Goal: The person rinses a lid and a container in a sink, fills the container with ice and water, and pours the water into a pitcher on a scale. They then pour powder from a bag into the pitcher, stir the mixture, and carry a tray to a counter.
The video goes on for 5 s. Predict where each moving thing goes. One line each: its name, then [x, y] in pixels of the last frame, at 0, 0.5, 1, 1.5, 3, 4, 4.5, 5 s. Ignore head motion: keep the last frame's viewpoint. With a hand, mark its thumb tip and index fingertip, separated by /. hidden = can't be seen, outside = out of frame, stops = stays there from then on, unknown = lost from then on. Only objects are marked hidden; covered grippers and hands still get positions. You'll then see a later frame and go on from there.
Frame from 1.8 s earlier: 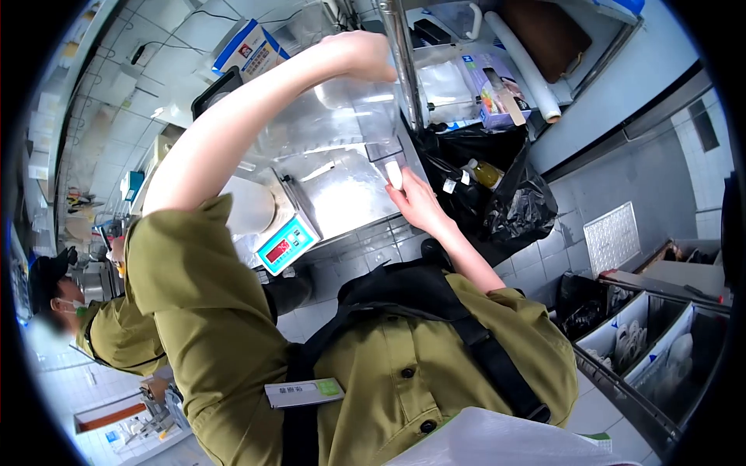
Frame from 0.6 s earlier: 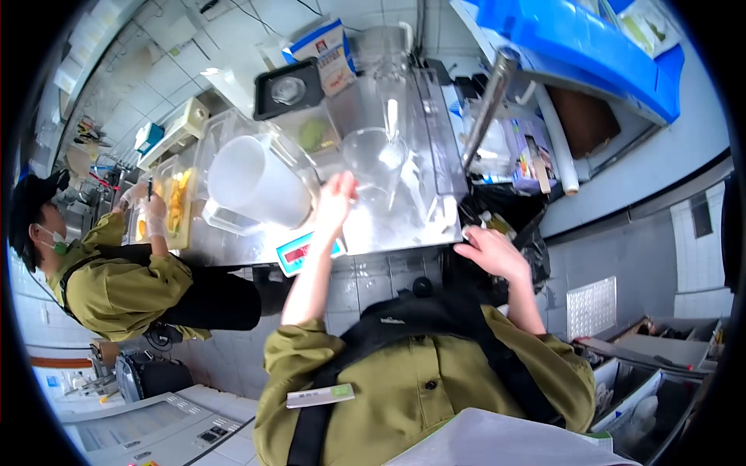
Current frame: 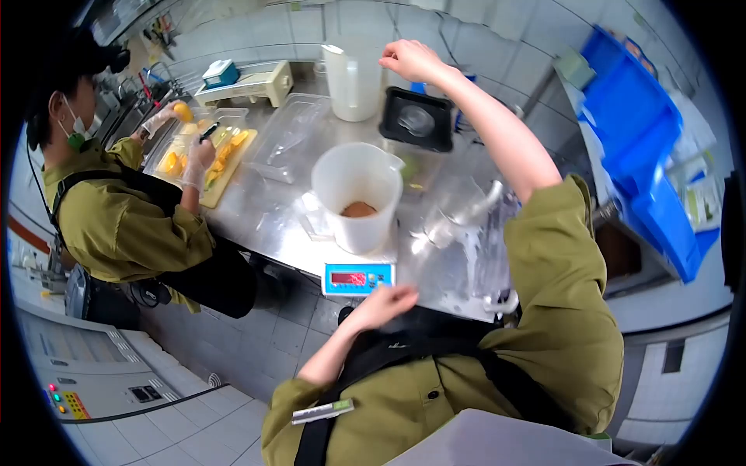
long white lid: hidden hidden hidden [549, 279] [524, 244] [532, 234] [531, 245] [531, 234]
left hand: [415, 301]/[415, 293] [253, 293]/[258, 293] [273, 308]/[290, 292] [562, 259]/[566, 270] [549, 181]/[541, 174] [548, 181]/[540, 172] [570, 169]/[567, 152] [292, 222]/[288, 209]
right hand: [385, 62]/[387, 60] [330, 44]/[333, 41] unknown

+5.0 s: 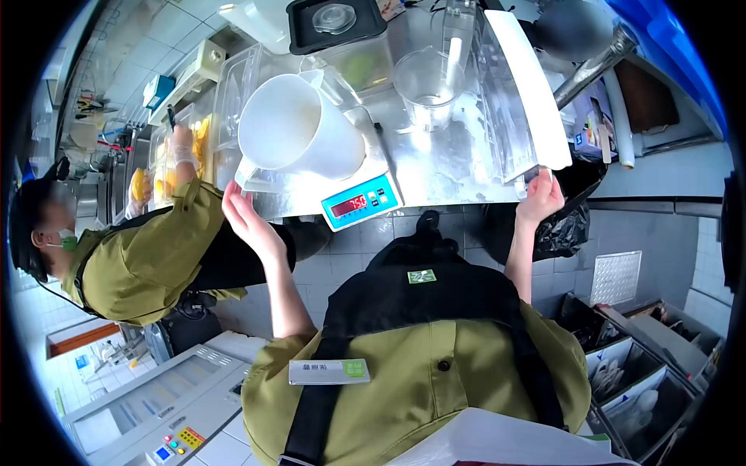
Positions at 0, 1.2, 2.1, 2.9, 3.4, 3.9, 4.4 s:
clear narrow container with white handle: [506, 114] [462, 336] [167, 353] [103, 298] [98, 274] [92, 266] [87, 259]
long white lid: [528, 89] [456, 338] [147, 354] [95, 296] [88, 274] [83, 269] [81, 258]
translucent plastic measuring pitcher: [298, 128] [308, 418] [187, 385] [115, 324] [102, 309] [91, 299] [84, 270]
left hand: [234, 196]/[232, 183] [311, 434]/[320, 427] [200, 399]/[203, 396] [119, 340]/[122, 340] [109, 320]/[110, 317] [96, 302]/[96, 301] [84, 272]/[86, 272]
right hand: [547, 169]/[535, 182] [559, 358]/[553, 355] [160, 351]/[168, 352] [102, 296]/[105, 295] [90, 269]/[93, 270] [85, 266]/[87, 267] [82, 259]/[84, 260]

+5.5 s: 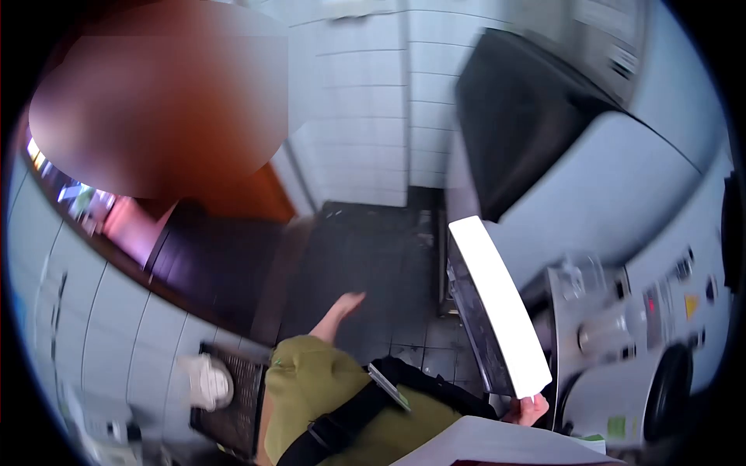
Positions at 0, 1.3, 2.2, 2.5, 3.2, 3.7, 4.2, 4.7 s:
clear narrow container with white handle: [478, 320] [140, 179] [85, 230] [71, 268] [61, 355] hidden hidden hidden
long white lid: [501, 303] [136, 168] [79, 227] [65, 265] [57, 359] hidden hidden hidden
left hand: [365, 297]/[361, 301] [121, 156]/[125, 156] [80, 242]/[81, 242] [63, 275]/[64, 277] [48, 359]/[50, 364] unknown
right hand: [525, 399]/[520, 394] [152, 154]/[155, 157] [86, 205]/[89, 205] [68, 241]/[71, 240] [48, 333]/[49, 331] unknown

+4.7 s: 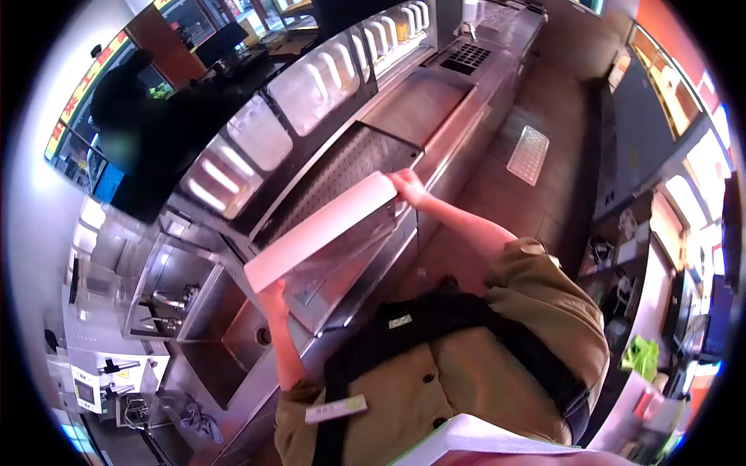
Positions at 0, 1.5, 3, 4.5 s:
clear narrow container with white handle: [338, 250] [324, 221] stops
long white lid: [322, 230] [303, 206] [311, 198] [311, 198]
black-framed clear sliding door: [221, 181] [221, 181] [221, 181] [310, 122]
black-framed clear sliding door: [315, 87] [315, 87] [315, 87] [370, 55]
left hand: [282, 278]/[263, 266] [291, 257]/[275, 261] [240, 213]/[235, 206] [279, 130]/[279, 140]
right hand: [388, 177]/[385, 190] [408, 31]/[395, 21] [372, 94]/[364, 87] [363, 59]/[380, 46]

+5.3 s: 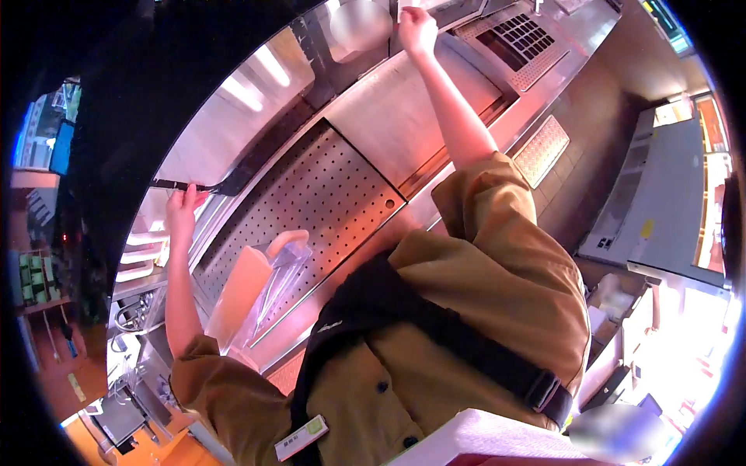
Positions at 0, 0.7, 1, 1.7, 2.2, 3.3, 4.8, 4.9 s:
clear narrow container with white handle: [266, 303] [266, 303] [266, 303] [266, 303] [266, 303] [266, 303] [158, 269] [156, 245]
long white lid: [235, 297] [235, 297] [235, 297] [235, 297] [235, 297] [235, 297] [123, 269] [127, 240]
black-framed clear sliding door: [233, 116] [224, 156] [226, 158] [232, 156] [256, 132] [277, 77] stops
left hand: [192, 183]/[197, 194] [178, 214]/[187, 217] [180, 217]/[188, 221] [183, 216]/[190, 219] [201, 187]/[207, 190] [205, 259]/[190, 221] [259, 346]/[246, 344] [258, 346]/[244, 344]
right hand: [405, 12]/[406, 10] [284, 107]/[297, 108] [286, 110]/[300, 110] [286, 109]/[298, 107] [383, 96]/[381, 96] [291, 251]/[274, 229] [143, 260]/[162, 262] [139, 235]/[161, 235]

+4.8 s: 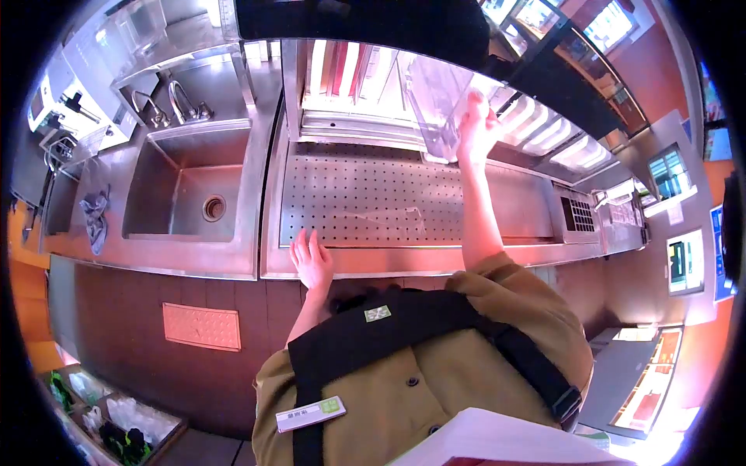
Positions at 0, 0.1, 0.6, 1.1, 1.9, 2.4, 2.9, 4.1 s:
clear narrow container with white handle: [441, 107] [432, 98] [431, 89] [431, 90] hidden hidden hidden hidden
long white lid: [480, 84] [466, 78] hidden hidden hidden hidden hidden hidden
black-framed clear sliding door: [519, 120] [519, 120] [519, 120] [520, 123] [438, 108] [438, 108] [438, 108] [462, 107]
black-framed clear sliding door: [550, 136] [550, 136] [550, 136] [550, 136] [562, 152] [537, 150] [546, 144] [560, 147]
left hand: [318, 248]/[313, 234] [316, 247]/[312, 232] [319, 245]/[314, 231] [320, 258]/[295, 271] [322, 256]/[297, 269] [319, 259]/[296, 273] [437, 176]/[432, 159] [494, 130]/[510, 107]
right hand: [474, 98]/[468, 114] [463, 86]/[456, 103] [448, 60]/[440, 74] [541, 133]/[543, 115] [529, 114]/[540, 102] [543, 114]/[557, 112] [539, 118]/[555, 124] [584, 156]/[591, 165]

